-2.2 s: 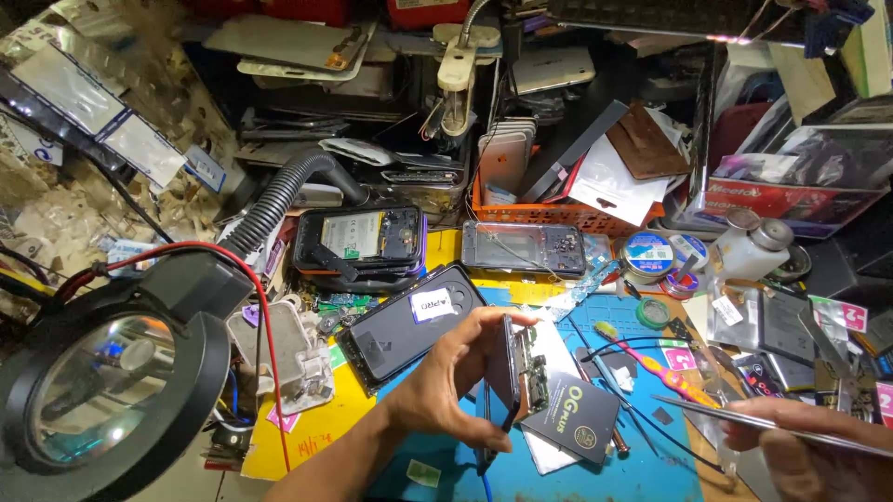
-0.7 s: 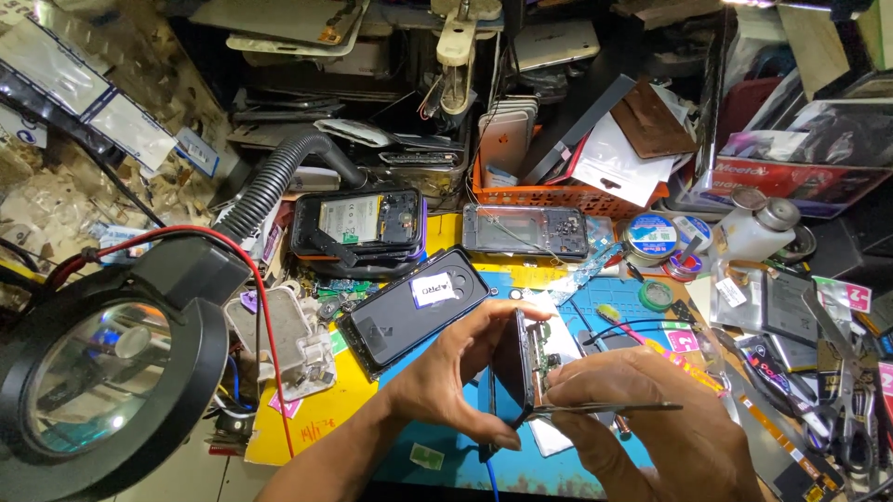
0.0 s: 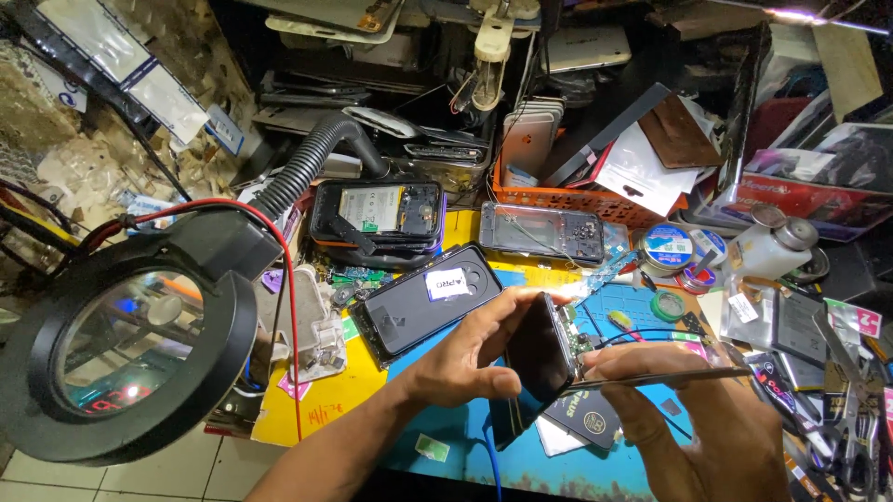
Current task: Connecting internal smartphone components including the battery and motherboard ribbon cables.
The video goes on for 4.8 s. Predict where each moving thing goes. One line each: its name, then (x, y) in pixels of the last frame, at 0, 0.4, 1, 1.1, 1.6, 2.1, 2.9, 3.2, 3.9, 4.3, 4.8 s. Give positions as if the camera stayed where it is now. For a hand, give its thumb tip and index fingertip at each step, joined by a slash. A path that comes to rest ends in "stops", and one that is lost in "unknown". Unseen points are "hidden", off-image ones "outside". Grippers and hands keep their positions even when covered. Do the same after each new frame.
opened smartphone with yellow-edged battery: (536, 360) (531, 366) (479, 336) (479, 332) (486, 329) (466, 318) (502, 352) (507, 352) (491, 328) (480, 339) (564, 259)
metal tweezers: (659, 378) (656, 375) (673, 358) (666, 348) (678, 371) stops
blue charging cable: (493, 460) (493, 464) (475, 448) (468, 447) (476, 445) hidden hidden hidden hidden hidden hidden
left hand: (514, 380)/(561, 300) (525, 384)/(561, 298) (438, 279)/(520, 254) (433, 267)/(522, 255) (437, 257)/(524, 257) (417, 252)/(491, 240) (464, 271)/(560, 295) (467, 285)/(550, 318) (445, 274)/(510, 290) (427, 300)/(488, 285) (499, 347)/(517, 315)
right hand: (615, 381)/(605, 367) (615, 379)/(610, 362) (654, 359)/(661, 338) (659, 370)/(667, 357) (588, 379)/(587, 369) (472, 411)/(480, 417) (537, 327)/(541, 327) (533, 327)/(546, 331) (485, 392)/(503, 323) (480, 397)/(498, 320) (574, 311)/(575, 250)

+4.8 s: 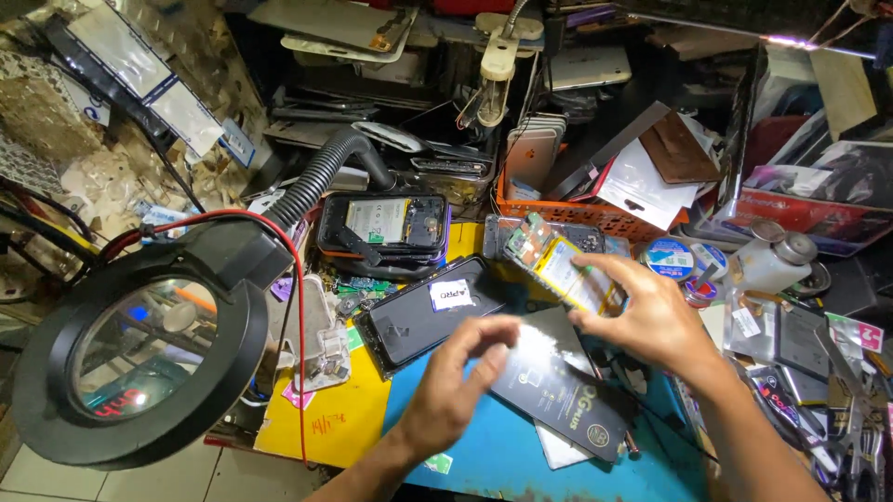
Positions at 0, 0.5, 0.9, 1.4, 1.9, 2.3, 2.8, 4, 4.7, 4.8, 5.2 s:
opened smartphone with yellow-edged battery: (564, 268) (578, 248) (581, 245) stops
black phone with OG Plus screen film: (558, 395) (558, 395) (558, 395) (551, 371) (570, 376) (633, 325) (583, 228) (504, 252) (476, 251) (476, 248) (486, 244)
left hand: (500, 353)/(517, 323) outside/(650, 478) (545, 307)/(564, 283) (532, 314)/(544, 287) (534, 428)/(569, 340) (561, 393)/(569, 320) (561, 268)/(531, 229) (419, 232)/(493, 213) (393, 237)/(460, 213) (391, 236)/(457, 211) (409, 233)/(479, 204)
right hand: (573, 320)/(574, 260) (604, 283)/(590, 237) (606, 284)/(599, 235) (534, 435)/(561, 354) (544, 432)/(564, 349) (622, 370)/(639, 272) (550, 312)/(546, 292) (545, 305)/(524, 289) (507, 350)/(509, 315) (503, 354)/(498, 324) (540, 328)/(540, 310)

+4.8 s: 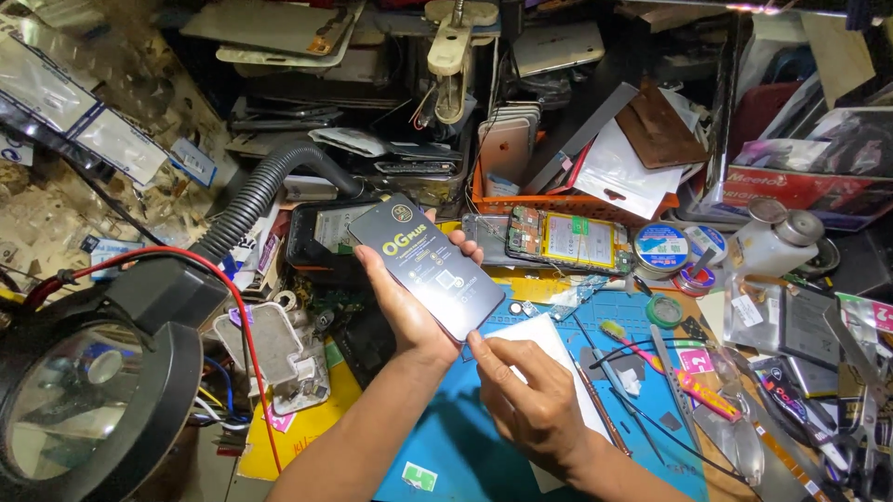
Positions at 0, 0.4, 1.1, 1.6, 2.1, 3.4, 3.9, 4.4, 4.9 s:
black phone with OG Plus screen film: (427, 268) (433, 266) (545, 349) (538, 347) (538, 351) (531, 383) (528, 387) (521, 390) (520, 395)
left hand: (356, 251)/(429, 217) (373, 248)/(450, 208) (516, 296)/(582, 339) (514, 296)/(580, 342) (515, 300)/(580, 344) (549, 348)/(566, 385) (553, 350)/(569, 398) (551, 351)/(564, 405) (548, 353)/(566, 417)
right hand: (485, 367)/(474, 338) (521, 338)/(521, 318) (600, 307)/(588, 291) (597, 315)/(589, 305) (590, 336)/(581, 326) (569, 343)/(559, 337) (570, 345)/(562, 343) (561, 341)/(559, 344) (553, 341)/(548, 344)

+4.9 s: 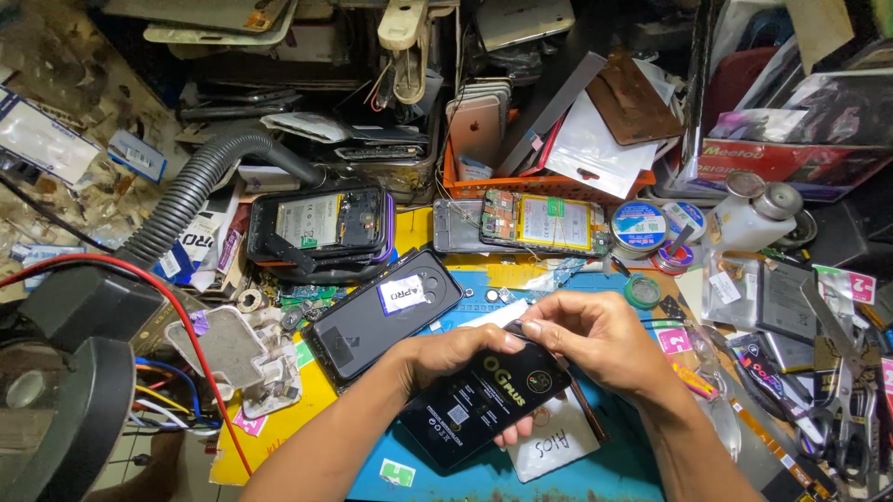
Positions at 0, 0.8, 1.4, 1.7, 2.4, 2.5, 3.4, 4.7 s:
black phone with OG Plus screen film: (484, 396) (421, 270) (428, 275) (436, 272) (426, 248) (440, 257) (507, 261) (527, 286)
left hand: (521, 344)/(542, 407) (338, 224)/(416, 200) (337, 236)/(413, 207) (340, 231)/(418, 208) (326, 210)/(408, 175) (347, 204)/(445, 178) (510, 264)/(477, 213) (495, 252)/(521, 225)
right hand: (527, 330)/(523, 333) (508, 326)/(498, 291) (512, 311)/(501, 294) (527, 296)/(508, 284) (489, 355)/(472, 331) (522, 326)/(518, 293) (534, 304)/(533, 268) (570, 277)/(551, 263)

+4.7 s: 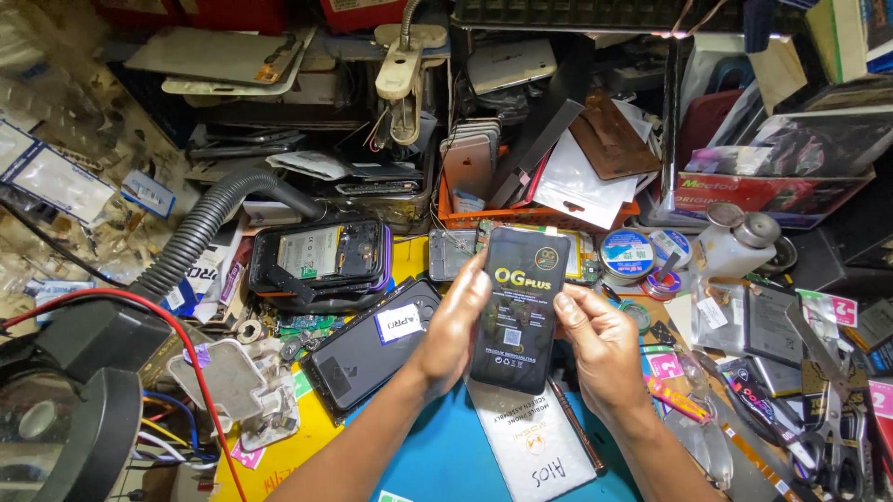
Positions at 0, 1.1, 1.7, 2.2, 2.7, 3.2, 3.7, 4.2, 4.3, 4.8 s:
black phone with OG Plus screen film: (518, 310) (517, 309) (510, 307) (516, 309) (513, 310) (505, 299) (497, 299) (502, 300) (503, 301) (535, 334)
left hand: (485, 277)/(511, 251) (477, 279)/(547, 316) (472, 279)/(541, 297) (477, 286)/(541, 291) (478, 286)/(543, 294) (467, 276)/(531, 288) (453, 267)/(538, 295) (458, 271)/(541, 295) (458, 273)/(536, 292) (496, 298)/(564, 345)
right hand: (558, 300)/(540, 287) (553, 294)/(531, 295) (529, 320)/(531, 281) (527, 318)/(529, 286) (527, 323)/(528, 291) (515, 330)/(518, 287) (501, 356)/(516, 272) (496, 351)/(515, 275) (503, 343)/(514, 279) (610, 283)/(592, 304)

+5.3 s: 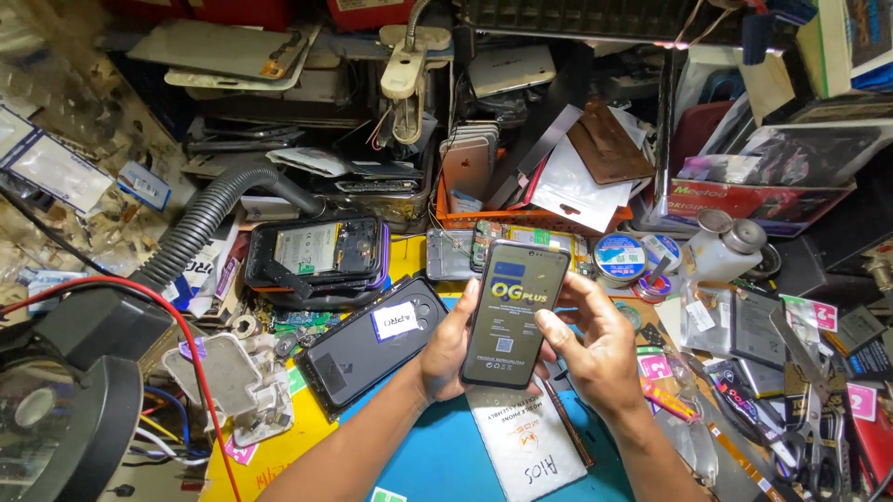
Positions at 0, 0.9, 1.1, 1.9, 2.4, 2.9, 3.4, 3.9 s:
black phone with OG Plus screen film: (515, 315) (494, 291) (493, 291) (448, 263) (448, 272) (449, 271) (456, 274) (463, 276)
left hand: (474, 280)/(551, 315) (447, 263)/(533, 288) (450, 264)/(533, 288) (394, 252)/(491, 241) (395, 255)/(484, 251) (395, 252)/(482, 248) (398, 253)/(491, 250) (407, 254)/(493, 257)
right hand: (544, 318)/(549, 275) (490, 368)/(512, 274) (486, 364)/(518, 271) (499, 338)/(519, 299) (509, 327)/(501, 316) (516, 329)/(502, 312) (512, 335)/(526, 312) (522, 327)/(536, 311)

